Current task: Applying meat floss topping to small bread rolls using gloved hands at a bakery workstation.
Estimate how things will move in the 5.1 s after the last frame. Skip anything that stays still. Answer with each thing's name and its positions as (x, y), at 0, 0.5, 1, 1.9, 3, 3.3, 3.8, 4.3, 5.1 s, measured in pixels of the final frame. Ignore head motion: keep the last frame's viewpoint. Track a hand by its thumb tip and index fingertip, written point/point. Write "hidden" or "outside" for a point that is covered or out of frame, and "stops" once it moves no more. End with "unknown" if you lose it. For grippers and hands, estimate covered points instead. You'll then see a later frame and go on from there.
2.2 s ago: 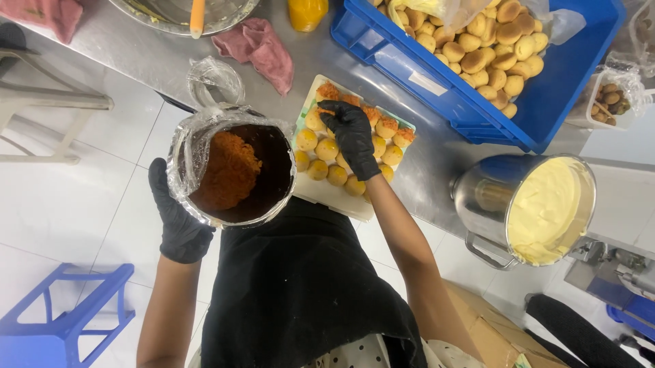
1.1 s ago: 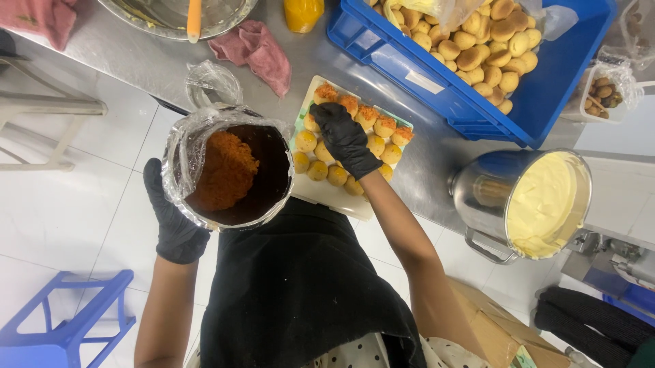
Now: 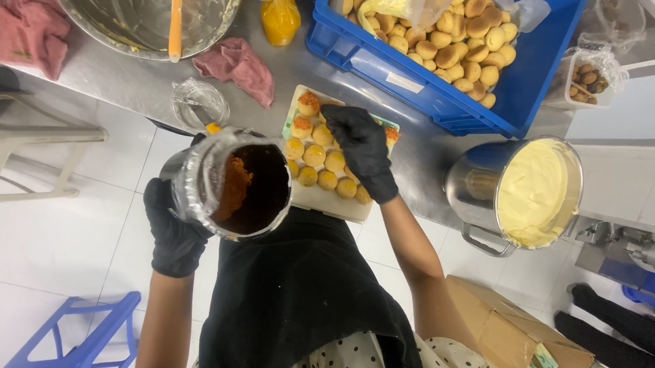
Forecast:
black foil-rimmed can of meat floss: (230, 185) (288, 199) (294, 194) (298, 189) (287, 183) (287, 182) (291, 182) (277, 179) (250, 176)
pinch of orange meat floss: hidden hidden hidden hidden (321, 186) (309, 196) (329, 192) (369, 127) hidden
left hand: (146, 178)/(190, 148) (242, 181)/(267, 154) (255, 174)/(279, 151) (246, 164)/(282, 144) (237, 163)/(275, 145) (238, 161)/(272, 145) (239, 160)/(275, 146) (210, 164)/(246, 149) (174, 171)/(210, 156)
right hand: (332, 129)/(326, 114) (290, 210)/(283, 192) (301, 206)/(294, 190) (331, 208)/(319, 185) (325, 197)/(315, 180) (326, 208)/(317, 185) (335, 203)/(325, 182) (366, 134)/(365, 119) (337, 140)/(329, 123)

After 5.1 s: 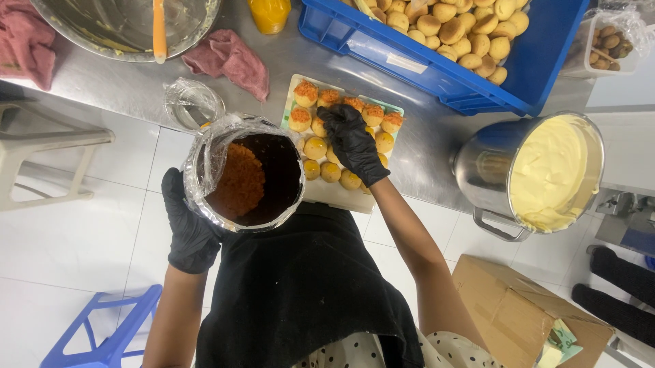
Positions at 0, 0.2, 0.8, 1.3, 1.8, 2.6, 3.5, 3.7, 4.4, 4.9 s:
black foil-rimmed can of meat floss: (244, 174) (244, 174) (241, 175) (243, 174) (244, 174) (238, 176) (245, 182) (252, 188) (287, 196) (282, 190)
left hand: (166, 174)/(202, 156) (166, 173)/(203, 156) (164, 175)/(202, 154) (166, 174)/(204, 154) (166, 172)/(207, 149) (158, 175)/(203, 154) (166, 175)/(208, 152) (168, 170)/(217, 144) (244, 176)/(273, 155) (231, 168)/(267, 147)
right hand: (333, 131)/(323, 114) (334, 134)/(321, 116) (330, 129)/(318, 117) (326, 129)/(315, 116) (340, 132)/(321, 114) (328, 129)/(319, 117) (330, 129)/(320, 119) (345, 132)/(341, 115) (323, 215)/(314, 197) (324, 202)/(313, 181)

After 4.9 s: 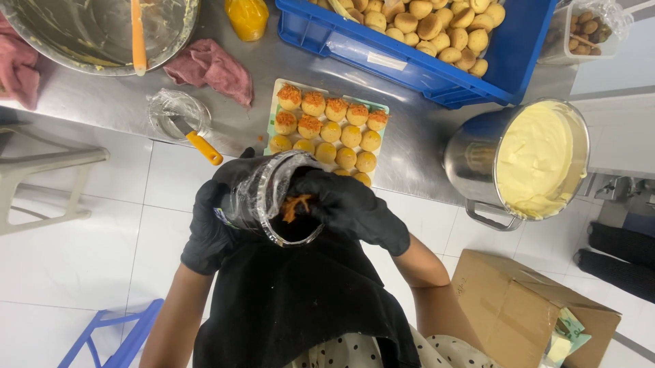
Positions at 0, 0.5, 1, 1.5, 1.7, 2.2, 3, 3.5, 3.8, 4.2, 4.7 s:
black foil-rimmed can of meat floss: (266, 198) (276, 194) (284, 194) (287, 191) (288, 191) (253, 183) (236, 184) stops
pinch of orange meat floss: (295, 205) (312, 197) (321, 192) (311, 201) (310, 194) (357, 134) (332, 129) stops
left hand: (211, 181)/(250, 156) (222, 176)/(259, 158) (226, 173)/(265, 155) (231, 172)/(267, 156) (231, 172)/(264, 156) (180, 176)/(217, 156) (162, 186)/(199, 168) (159, 185)/(198, 166) (159, 186)/(196, 166) (159, 183)/(197, 163) (164, 184)/(202, 165)
right hand: (309, 207)/(298, 188) (325, 202)/(313, 187) (322, 207)/(311, 176) (331, 210)/(333, 196) (328, 205)/(320, 185) (365, 142)/(363, 129) (338, 137)/(331, 119) (336, 135)/(330, 124) (332, 136)/(325, 125) (341, 134)/(330, 124) (338, 139)/(334, 134)

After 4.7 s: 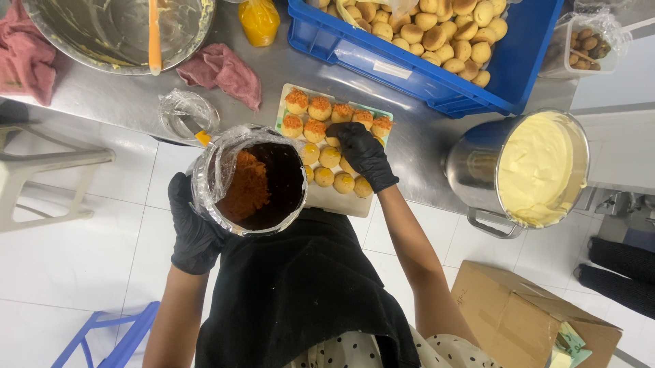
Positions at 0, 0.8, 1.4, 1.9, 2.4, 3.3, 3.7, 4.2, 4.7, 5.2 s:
black foil-rimmed can of meat floss: (248, 181) (308, 195) (307, 194) (296, 191) (298, 194) (300, 195) (298, 198) (297, 199) (296, 194) (297, 193)
pinch of orange meat floss: hidden hidden hidden (313, 196) (316, 198) (323, 200) (318, 204) (312, 209) (320, 210) (318, 205)
left hand: (173, 178)/(210, 162) (272, 179)/(289, 168) (267, 177)/(285, 169) (248, 169)/(283, 153) (246, 170)/(280, 157) (246, 172)/(285, 159) (245, 173)/(279, 159) (243, 172)/(284, 152) (242, 168)/(279, 154) (242, 167)/(278, 152)
right hand: (342, 142)/(339, 136) (331, 215)/(323, 200) (333, 206)/(328, 186) (330, 210)/(322, 181) (342, 207)/(331, 184) (336, 220)/(327, 189) (336, 215)/(319, 190) (328, 212)/(314, 191) (327, 213)/(319, 200) (337, 221)/(322, 196)

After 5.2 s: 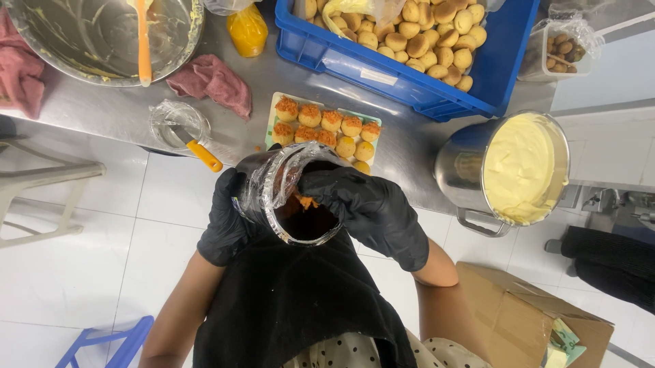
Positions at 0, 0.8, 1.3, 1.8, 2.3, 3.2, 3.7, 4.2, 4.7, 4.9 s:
black foil-rimmed can of meat floss: (287, 193) (276, 190) (268, 189) stops
pinch of orange meat floss: (306, 201) (371, 141) (346, 143) (346, 144) hidden hidden hidden (349, 143) stops
left hand: (231, 168)/(267, 154) (214, 172)/(250, 155) (201, 172)/(232, 158) (195, 176)/(232, 160) (196, 177)/(232, 163) (203, 174)/(233, 162) (199, 176)/(240, 163) (199, 176)/(235, 160) stops
right hand: (325, 217)/(309, 191) (376, 148)/(374, 133) (353, 150)/(351, 140) (355, 147)/(351, 137) (349, 151)/(346, 140) (344, 150)/(343, 138) (341, 147)/(345, 138) (362, 147)/(355, 136) (366, 141)/(357, 132) (355, 151)/(347, 142)

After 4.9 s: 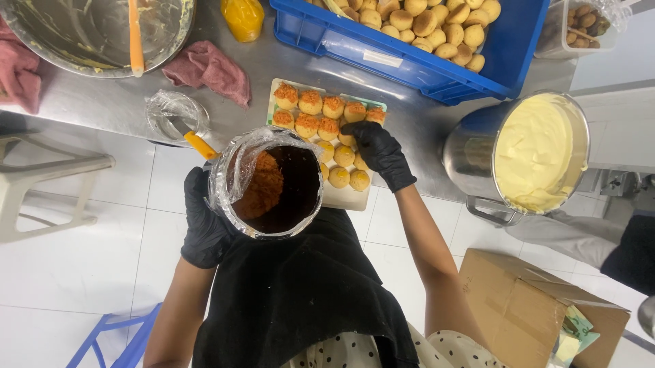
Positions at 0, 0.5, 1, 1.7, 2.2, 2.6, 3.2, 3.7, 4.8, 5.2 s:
black foil-rimmed can of meat floss: (264, 184) (269, 184) (270, 186) (284, 192) (292, 189) (285, 185) (290, 182) (293, 184) (304, 187) (311, 184)
pinch of orange meat floss: hidden hidden hidden hidden hidden (304, 193) (317, 193) (316, 189) (334, 179) (340, 182)
left hand: (192, 170)/(230, 153) (198, 168)/(233, 152) (199, 168)/(243, 147) (228, 173)/(263, 147) (239, 173)/(269, 149) (230, 164)/(269, 145) (227, 160)/(268, 143) (231, 161)/(268, 146) (247, 163)/(284, 150) (258, 159)/(289, 151)
right hand: (357, 139)/(348, 129) (364, 141)/(355, 123) (398, 152)/(384, 119) (312, 208)/(295, 188) (315, 198)/(302, 178) (315, 199)/(305, 178) (322, 213)/(306, 185) (332, 196)/(315, 168) (334, 198)/(320, 170) (346, 194)/(335, 171)

